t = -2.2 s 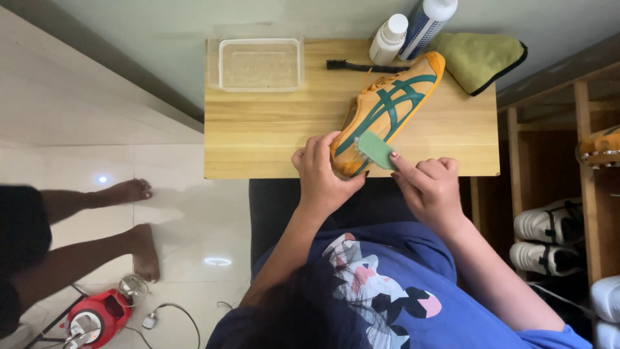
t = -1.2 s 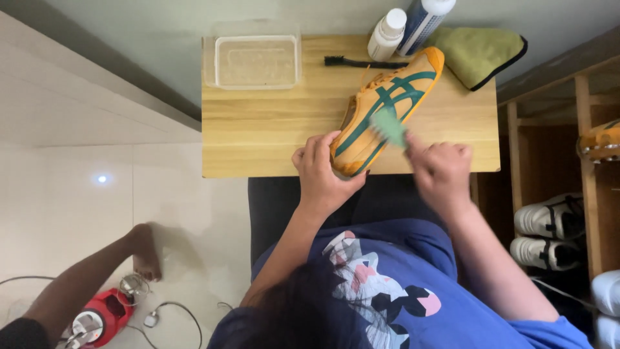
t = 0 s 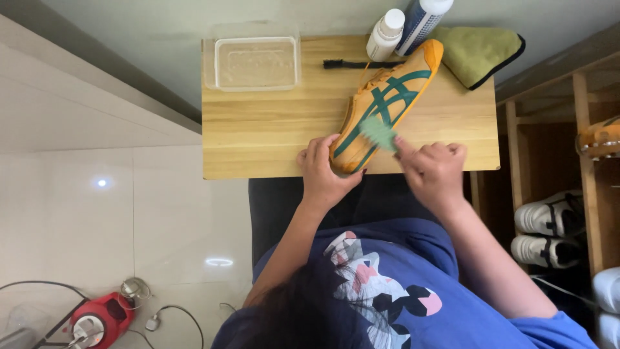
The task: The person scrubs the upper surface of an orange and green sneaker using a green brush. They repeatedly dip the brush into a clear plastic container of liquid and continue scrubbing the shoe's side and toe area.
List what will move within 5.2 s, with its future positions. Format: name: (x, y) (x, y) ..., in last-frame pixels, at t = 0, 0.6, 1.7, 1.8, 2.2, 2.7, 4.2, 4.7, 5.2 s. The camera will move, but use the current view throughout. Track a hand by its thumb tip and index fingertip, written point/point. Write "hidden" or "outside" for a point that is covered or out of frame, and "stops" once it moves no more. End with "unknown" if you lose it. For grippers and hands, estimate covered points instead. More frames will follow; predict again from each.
orange and green sneaker: (387, 105) (386, 106) (394, 109) (394, 109) (398, 111) stops
green scrubbing brush: (386, 139) (379, 149) (408, 131) (397, 141) (405, 142) (395, 140) (395, 142) (408, 126) (400, 136)
left hand: (363, 174)/(338, 136) (362, 177)/(336, 141) (365, 171)/(348, 135) (364, 172)/(348, 134) (364, 171)/(352, 133) (363, 168)/(350, 131) stops
right hand: (400, 156)/(397, 151) (394, 163)/(392, 158) (417, 151)/(418, 137) (407, 160)/(408, 147) (414, 160)/(416, 147) (408, 161)/(406, 151) (413, 166)/(405, 157) (420, 147)/(417, 133) (417, 152)/(410, 144)

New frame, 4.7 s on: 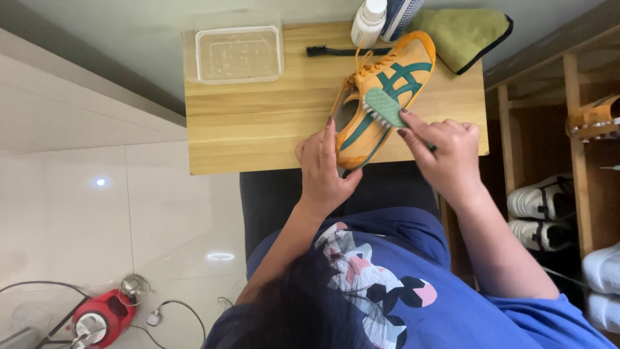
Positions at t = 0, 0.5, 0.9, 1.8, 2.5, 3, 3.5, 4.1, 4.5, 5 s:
orange and green sneaker: (385, 97) (382, 99) (376, 98) (360, 97) (359, 97) (362, 99) (360, 96) (364, 98) (362, 96) (358, 98)
green scrubbing brush: (392, 113) (385, 124) (398, 108) (364, 122) (382, 104) (359, 136) (374, 121) (367, 126) (359, 135) (378, 109)
left hand: (356, 159)/(330, 121) (354, 159)/(327, 121) (356, 158)/(318, 117) (345, 159)/(294, 113) (344, 162)/(304, 114) (335, 162)/(305, 117) (342, 153)/(305, 126) (347, 154)/(319, 119) (345, 153)/(317, 118) (342, 153)/(311, 118)
right hand: (405, 134)/(401, 120) (402, 140)/(395, 131) (411, 130)/(408, 118) (379, 137)/(375, 125) (391, 125)/(395, 124) (375, 149)/(377, 146) (389, 140)/(384, 130) (384, 148)/(377, 137) (381, 153)/(372, 143) (393, 131)/(387, 120)

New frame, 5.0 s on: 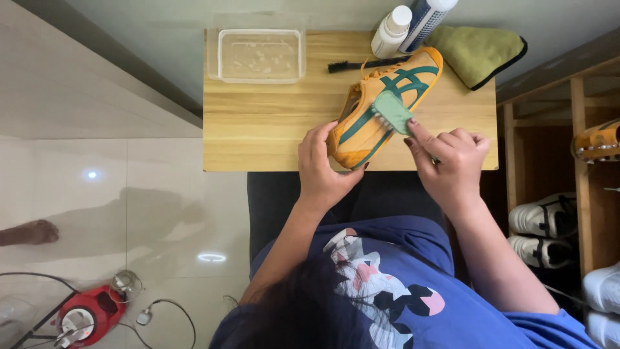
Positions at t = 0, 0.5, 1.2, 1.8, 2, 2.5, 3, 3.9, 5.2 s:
orange and green sneaker: (383, 106) (385, 106) (387, 107) (386, 108) (386, 106) (391, 109) (396, 117) (395, 116) (383, 108)
green scrubbing brush: (399, 117) (375, 147) (392, 132) (399, 142) (387, 159) (393, 140) (412, 122) (396, 149) (416, 114)
left hand: (361, 159)/(335, 122) (362, 159)/(338, 123) (364, 161)/(339, 123) (365, 162)/(338, 124) (367, 160)/(339, 122) (365, 164)/(344, 128) (360, 170)/(358, 139) (359, 168)/(354, 138) (359, 163)/(332, 128)
right hand: (412, 140)/(409, 129) (394, 165)/(387, 157) (407, 149)/(406, 151) (416, 158)/(410, 150) (408, 171)/(400, 165) (414, 154)/(407, 147) (427, 141)/(423, 128) (411, 164)/(405, 148) (418, 137)/(426, 122)

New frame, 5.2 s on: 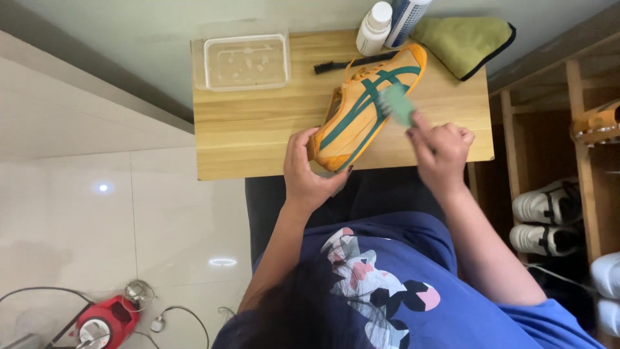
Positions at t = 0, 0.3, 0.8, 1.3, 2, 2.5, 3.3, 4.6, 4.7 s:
green scrubbing brush: (403, 110) (402, 107) (385, 128) (405, 106) (378, 140) (406, 110) (391, 140) (427, 135) (406, 158)
left hand: (347, 163)/(317, 130) (347, 165)/(314, 130) (346, 165)/(314, 129) (348, 164)/(314, 128) (349, 164)/(315, 128) (346, 164)/(310, 128) (351, 161)/(314, 126) (354, 157)/(359, 147) (353, 156)/(356, 145)
right hand: (407, 132)/(413, 117) (408, 130)/(414, 115) (395, 142)/(396, 129) (411, 128)/(418, 111) (389, 153)/(390, 139) (415, 131)/(418, 117) (407, 158)/(401, 142) (441, 157)/(443, 141) (423, 173)/(422, 160)

